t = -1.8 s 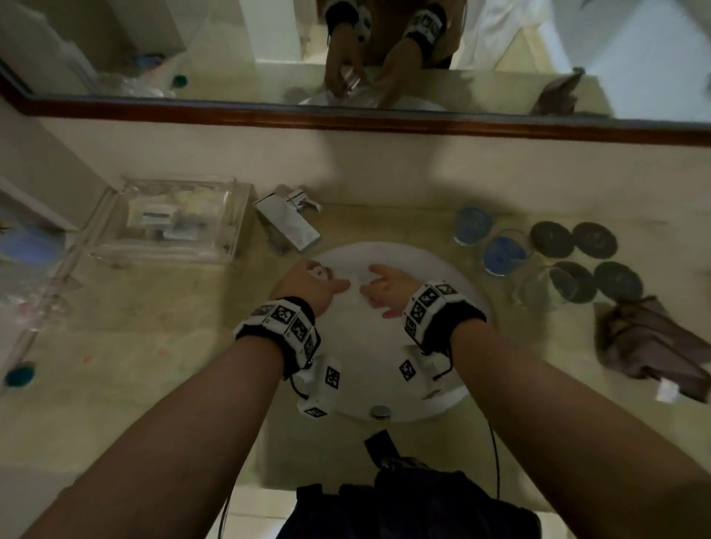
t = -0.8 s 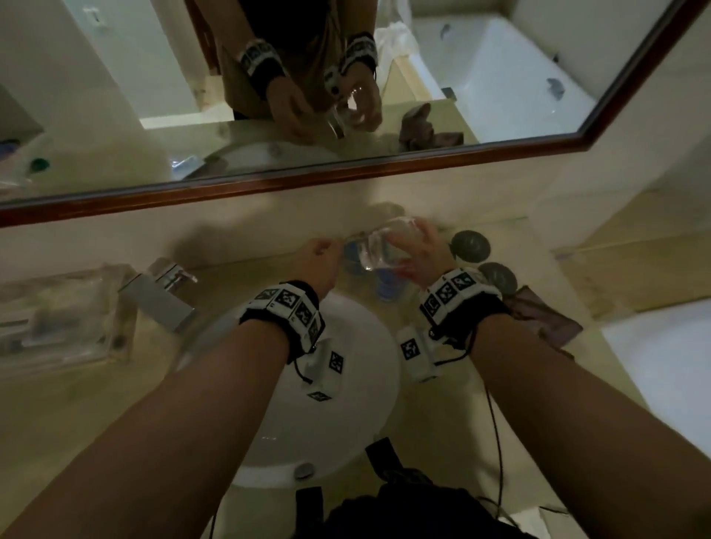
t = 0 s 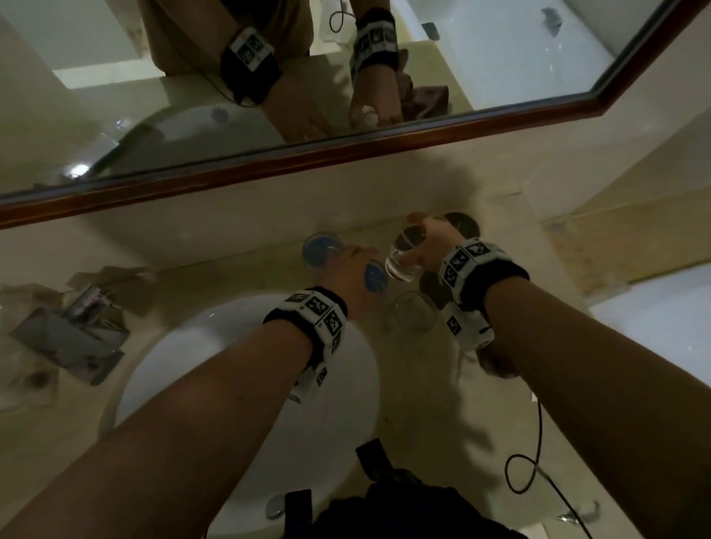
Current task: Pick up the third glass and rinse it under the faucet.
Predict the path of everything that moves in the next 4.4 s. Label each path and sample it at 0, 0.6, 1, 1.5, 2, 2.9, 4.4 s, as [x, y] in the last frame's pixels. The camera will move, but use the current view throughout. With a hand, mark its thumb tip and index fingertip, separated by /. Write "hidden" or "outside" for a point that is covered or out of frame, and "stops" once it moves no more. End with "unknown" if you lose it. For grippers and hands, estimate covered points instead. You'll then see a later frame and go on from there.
clear drinking glass: [404, 256] [404, 274] stops
clear drinking glass: [373, 277] [375, 282] [372, 288] [317, 278] [197, 354] [150, 388] [155, 375]
left hand: [382, 291]/[372, 246] [373, 299]/[374, 256] [374, 301]/[372, 261] [335, 295]/[310, 260] [212, 362]/[196, 359] [174, 390]/[156, 371] [169, 383]/[144, 369]
right hand: [394, 253]/[409, 219] [398, 271]/[402, 237] [393, 278]/[395, 240] [390, 242]/[399, 222] [205, 294]/[219, 299] [111, 302]/[114, 296] [167, 373]/[175, 367]

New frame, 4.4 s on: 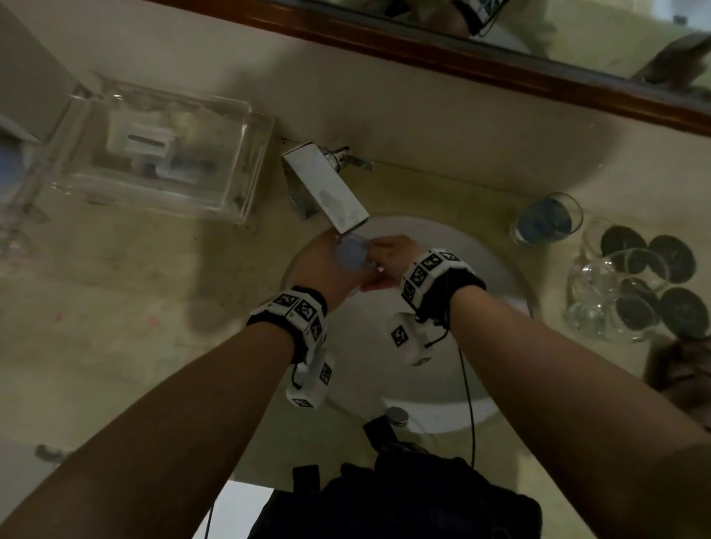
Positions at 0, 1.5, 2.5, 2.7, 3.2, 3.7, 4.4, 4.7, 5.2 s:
clear drinking glass: [351, 253] [338, 263] [334, 267] [332, 269] [329, 266] [332, 267] [344, 262] [345, 257] [348, 254]
left hand: [373, 266]/[343, 243] [344, 262]/[337, 250] [323, 245]/[334, 254] [320, 248]/[332, 255] [316, 247]/[330, 256] [318, 247]/[335, 259] [340, 239]/[348, 244] [351, 239]/[342, 240] [345, 237]/[355, 237]
right hand: [366, 256]/[363, 255] [355, 248]/[358, 259] [345, 258]/[341, 254] [336, 253]/[336, 254] [337, 256]/[333, 251] [344, 258]/[338, 254] [361, 240]/[363, 249] [356, 239]/[360, 249] [352, 236]/[362, 248]

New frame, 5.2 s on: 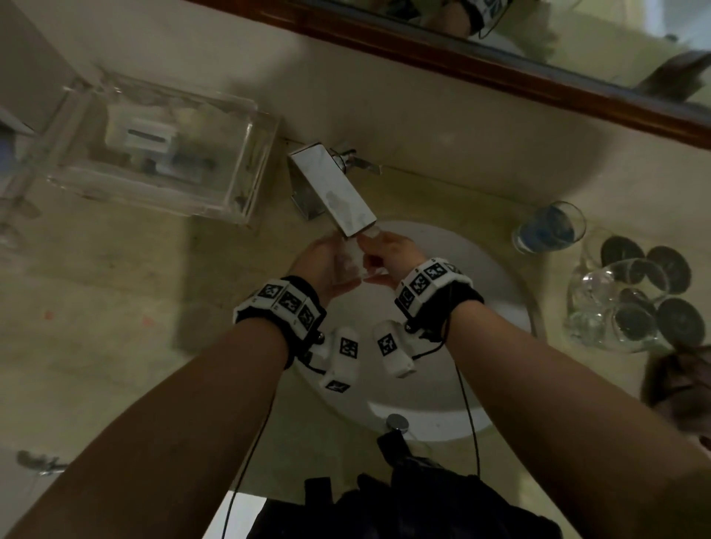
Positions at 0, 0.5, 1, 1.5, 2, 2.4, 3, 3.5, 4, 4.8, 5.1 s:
left hand: [349, 240]/[359, 241] [343, 238]/[353, 243] [343, 237]/[341, 237] [342, 243]/[333, 235] [340, 246]/[333, 241] [344, 247]/[340, 241] [368, 260]/[356, 247] [356, 254]/[348, 247] [355, 257]/[346, 252] [351, 252]/[342, 243] [354, 249]/[350, 252]
right hand: [356, 239]/[366, 252] [358, 245]/[357, 245] [354, 242]/[354, 246] [351, 244]/[353, 246] [354, 241]/[357, 249] [355, 245]/[359, 250] [369, 248]/[371, 263] [364, 257]/[369, 264] stops

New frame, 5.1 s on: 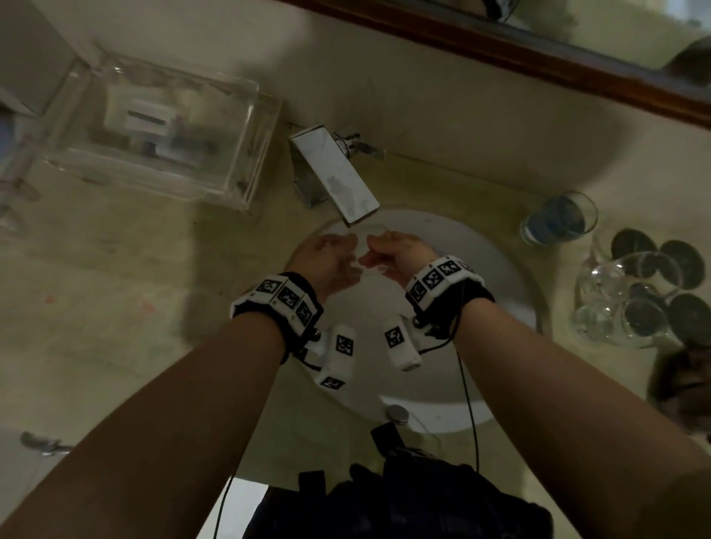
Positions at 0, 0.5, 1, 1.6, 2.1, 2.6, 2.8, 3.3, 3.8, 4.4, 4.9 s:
clear drinking glass: [355, 251] [354, 247] [358, 244] [359, 243] [357, 239] [359, 244] [358, 246] [357, 249] [354, 244] [351, 251] [345, 264]
left hand: [357, 237]/[352, 240] [357, 240]/[348, 234] [358, 237]/[351, 230] [352, 228]/[352, 229] [359, 232]/[347, 225] [355, 232]/[350, 229] [350, 230]/[346, 229] [352, 244]/[346, 236] [351, 238]/[347, 231] [348, 232]/[351, 233] [352, 220]/[346, 246]
right hand: [365, 240]/[369, 248] [367, 236]/[371, 246] [366, 231]/[370, 237] [365, 236]/[371, 239] [370, 226]/[372, 236] [369, 225]/[373, 234] [368, 232]/[373, 236] [365, 231]/[371, 243] [366, 233]/[371, 240] [365, 242]/[369, 241] [352, 258]/[351, 263]

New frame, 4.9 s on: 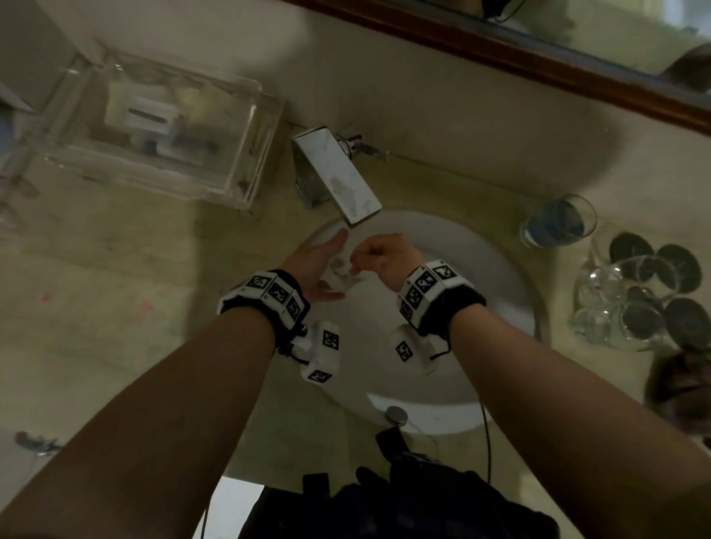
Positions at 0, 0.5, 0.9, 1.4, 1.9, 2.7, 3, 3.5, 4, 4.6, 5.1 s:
clear drinking glass: [345, 264] [346, 255] [358, 255] [367, 261] [366, 255] [370, 259] [370, 259] [368, 259] [364, 250] stops
left hand: [353, 221]/[347, 247] [339, 228]/[348, 245] [340, 225]/[361, 243] [350, 224]/[361, 244] [373, 251]/[374, 251] [361, 247]/[377, 247] [349, 243]/[360, 242] [349, 244]/[357, 243] [345, 231]/[360, 229] stops
right hand: [353, 258]/[352, 263] [373, 233]/[378, 235] [369, 230]/[358, 249] [368, 230]/[368, 259] [373, 232]/[368, 240] [367, 227]/[362, 248] [367, 234]/[362, 247] [362, 244]/[359, 242] [363, 244]/[363, 225] [360, 223]/[356, 244] [359, 236]/[357, 231]

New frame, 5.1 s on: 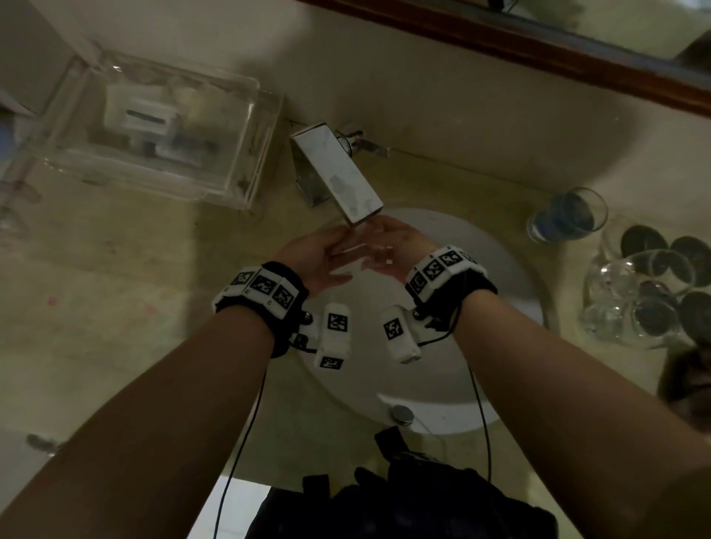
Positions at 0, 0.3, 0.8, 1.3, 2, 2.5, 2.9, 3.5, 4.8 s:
left hand: [348, 230]/[363, 230] [340, 229]/[354, 238] [348, 240]/[358, 235] [353, 238]/[364, 241] [352, 239]/[361, 237] [352, 244]/[355, 243] [356, 239]/[364, 236] [368, 237]/[375, 236] [382, 246]/[367, 223]
right hand: [361, 235]/[359, 230] [362, 238]/[362, 234] [363, 226]/[361, 244] [361, 237]/[358, 241] [366, 239]/[363, 245] [368, 243]/[367, 228] [368, 230]/[365, 238] [376, 227]/[373, 243] [386, 232]/[374, 250]

